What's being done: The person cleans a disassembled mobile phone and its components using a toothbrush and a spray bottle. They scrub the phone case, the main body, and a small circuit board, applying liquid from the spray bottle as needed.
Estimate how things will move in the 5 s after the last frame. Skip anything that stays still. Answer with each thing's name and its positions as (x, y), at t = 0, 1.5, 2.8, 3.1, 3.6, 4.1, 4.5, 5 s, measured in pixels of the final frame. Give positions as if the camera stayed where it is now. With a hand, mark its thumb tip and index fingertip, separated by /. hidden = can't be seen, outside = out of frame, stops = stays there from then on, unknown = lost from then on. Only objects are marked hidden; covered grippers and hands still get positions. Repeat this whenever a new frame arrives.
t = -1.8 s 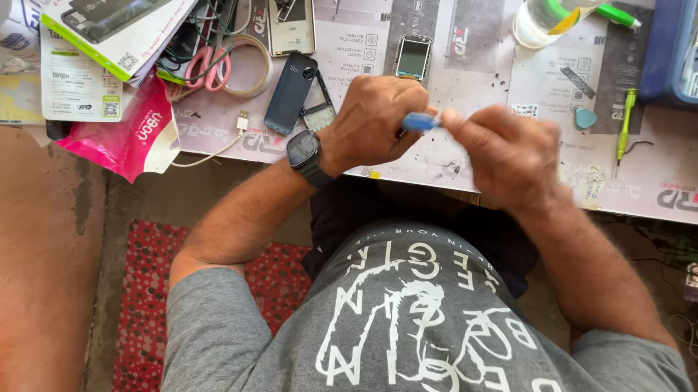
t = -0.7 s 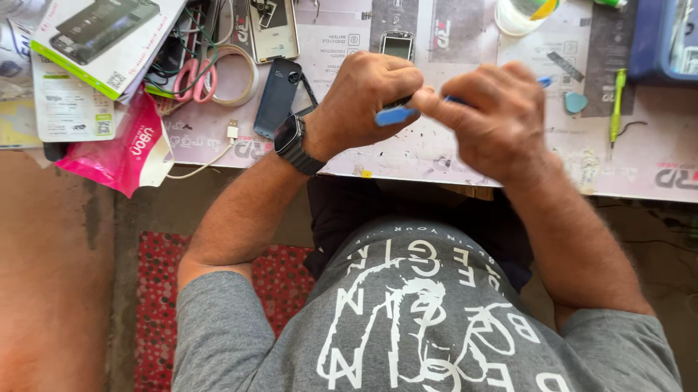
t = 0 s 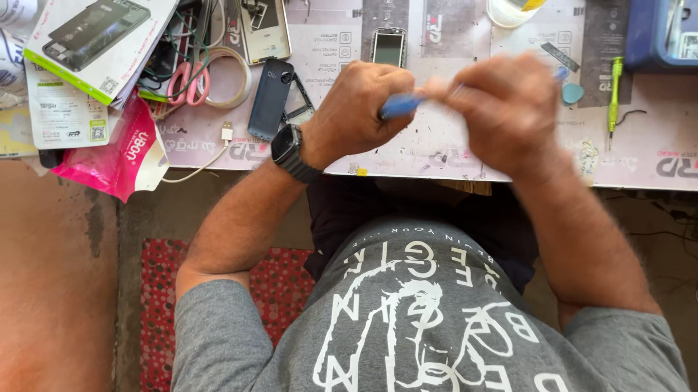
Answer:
blue toothbrush: (469, 91) (468, 95) (455, 71) (507, 67) (587, 83) (535, 109) (500, 99) (560, 79)
small black phone battery: (383, 113) (380, 120) (290, 129) hidden hidden hidden (258, 127) (258, 127)
dark blue phone back cover: (270, 99) (270, 99) (270, 99) (270, 99) (270, 99) (241, 91) (243, 106) (243, 106)
left hand: (423, 100)/(395, 103) (419, 106)/(391, 105) (317, 147)/(309, 107) (391, 89)/(364, 53) (348, 89)/(306, 47) (278, 121)/(266, 81) (372, 77)/(333, 35) (392, 71)/(351, 41)
right hand: (447, 87)/(423, 87) (435, 101)/(417, 98) (448, 80)/(444, 65) (491, 68)/(493, 51) (592, 81)/(594, 69) (516, 109)/(522, 90) (488, 110)/(489, 92) (555, 80)/(568, 68)

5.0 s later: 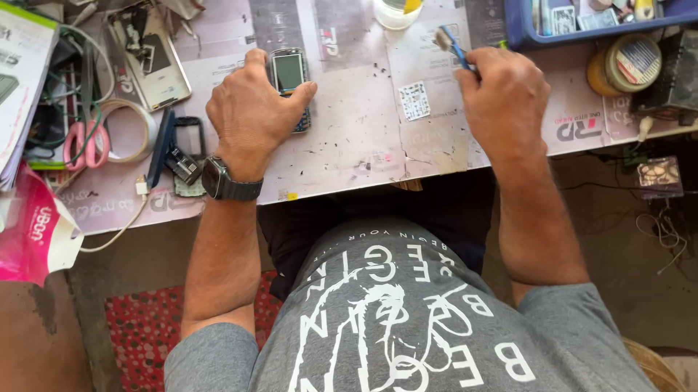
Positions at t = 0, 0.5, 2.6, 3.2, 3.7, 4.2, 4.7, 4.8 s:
blue toothbrush: (469, 70) (459, 89) hidden (462, 95) stops
phone main body with screen and blue circuit board: (290, 89) (288, 81) (188, 52) (198, 56) (198, 75) (185, 73) (179, 80) (179, 84)
clear spray bottle: (398, 7) (398, 7) (315, 6) (327, 160) (318, 143) (363, 209) (313, 152) (307, 151)
left hand: (311, 88)/(266, 66) (312, 81)/(270, 60) (162, 18)/outside (162, 30)/(232, 2) (180, 39)/(246, 28) (170, 43)/(232, 26) (182, 36)/(241, 28) (182, 37)/(241, 29)
right hand: (461, 72)/(470, 60) (441, 48)/(465, 25) (329, 32)/outside (363, 186)/(329, 106) (325, 165)/(339, 88) (407, 184)/(341, 91) (318, 156)/(313, 96) (322, 164)/(310, 98)

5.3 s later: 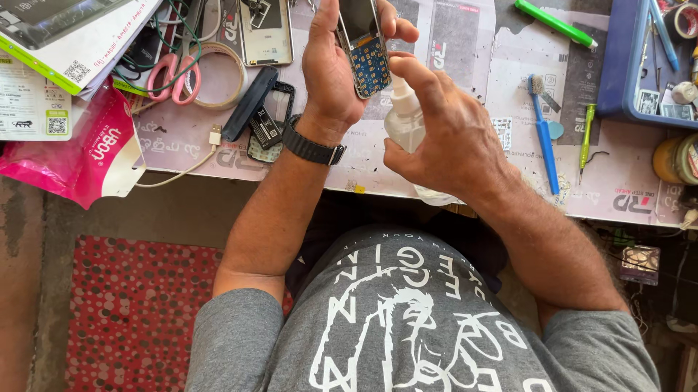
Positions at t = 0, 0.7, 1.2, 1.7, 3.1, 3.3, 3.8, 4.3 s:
blue toothbrush: (543, 133) (543, 133) (543, 133) (543, 133) (428, 124) (430, 122) (422, 131) (421, 128)
phone main body with screen and blue circuit board: (364, 44) (365, 46) (362, 41) (366, 41) (374, 64) (374, 65) (376, 67) (370, 66)
clear spray bottle: (419, 139) (418, 136) hidden hidden (482, 13) stops
left hand: outside/(375, 21) outside/(376, 25) outside/(381, 8) outside/(385, 12) (329, 26)/(388, 32) (331, 26)/(388, 34) (327, 26)/(386, 35) (319, 22)/(384, 34)

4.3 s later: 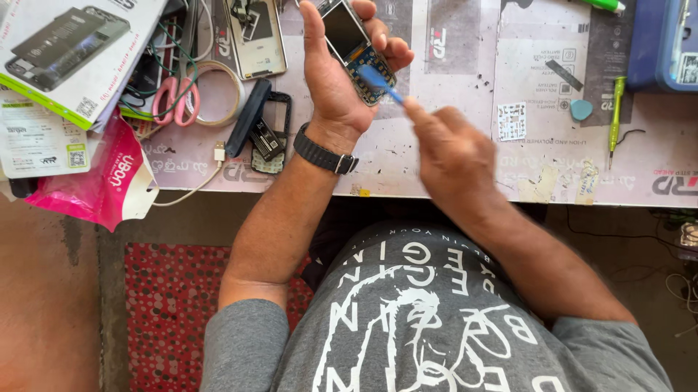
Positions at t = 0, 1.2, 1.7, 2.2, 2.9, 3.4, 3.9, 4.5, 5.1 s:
blue toothbrush: (417, 113) (461, 52) (442, 71) (460, 56) (447, 84) (446, 92) (460, 72) (466, 58) (461, 63)
phone main body with screen and blue circuit board: (358, 52) (391, 6) outside (400, 5) (400, 3) outside outside (399, 2) (399, 2)
left hand: (297, 13)/(370, 14) outside outside outside outside outside outside outside outside
right hand: (419, 131)/(408, 102) (450, 57)/(434, 42) (443, 63)/(423, 33) (443, 62)/(427, 32) (451, 67)/(434, 35) (439, 85)/(420, 57) (454, 74)/(438, 42) (453, 66)/(435, 34) (447, 77)/(432, 43)

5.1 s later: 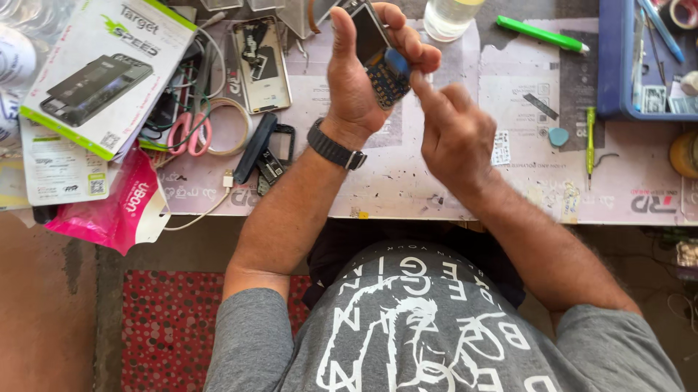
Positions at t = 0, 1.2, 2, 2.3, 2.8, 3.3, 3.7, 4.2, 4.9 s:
blue toothbrush: (433, 102) (419, 127) (422, 119) (426, 118) (434, 103) (428, 108) (436, 106) (434, 98) (436, 119)
left hand: (329, 19)/(396, 22) (326, 15)/(398, 22) (325, 16)/(392, 21) (324, 13)/(390, 18) (329, 4)/(393, 12) (335, 4)/(400, 14) (334, 19)/(402, 22) stops
right hand: (423, 114)/(407, 87) (421, 116)/(403, 90) (416, 121)/(398, 93) (422, 122)/(405, 92) (431, 110)/(413, 82) (411, 113)/(400, 88) (424, 106)/(409, 87) (428, 99)/(418, 80) (425, 121)/(411, 100)

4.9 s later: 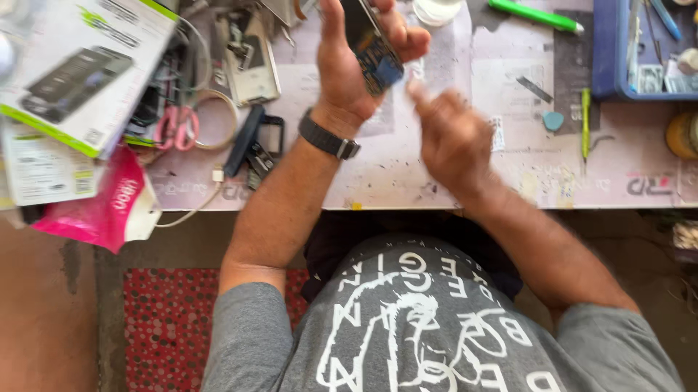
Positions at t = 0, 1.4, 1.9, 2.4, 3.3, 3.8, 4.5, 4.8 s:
blue toothbrush: (431, 111) (539, 121) (479, 111) (481, 102) (507, 121) (521, 132) stops
phone main body with screen and blue circuit board: (371, 44) hidden (315, 76) (320, 74) (331, 68) stops
clear spray bottle: (436, 7) (436, 7) (436, 7) (436, 7) (436, 7) (436, 7) (449, 100) (444, 136)
small white keypad circuit sheet: (495, 133) (495, 133) (495, 133) (495, 133) (399, 130) (411, 126) hidden hidden
right hand: (420, 113)/(404, 92) (523, 122)/(531, 94) (472, 121)/(464, 92) (452, 123)/(457, 89) (498, 127)/(515, 111) unknown

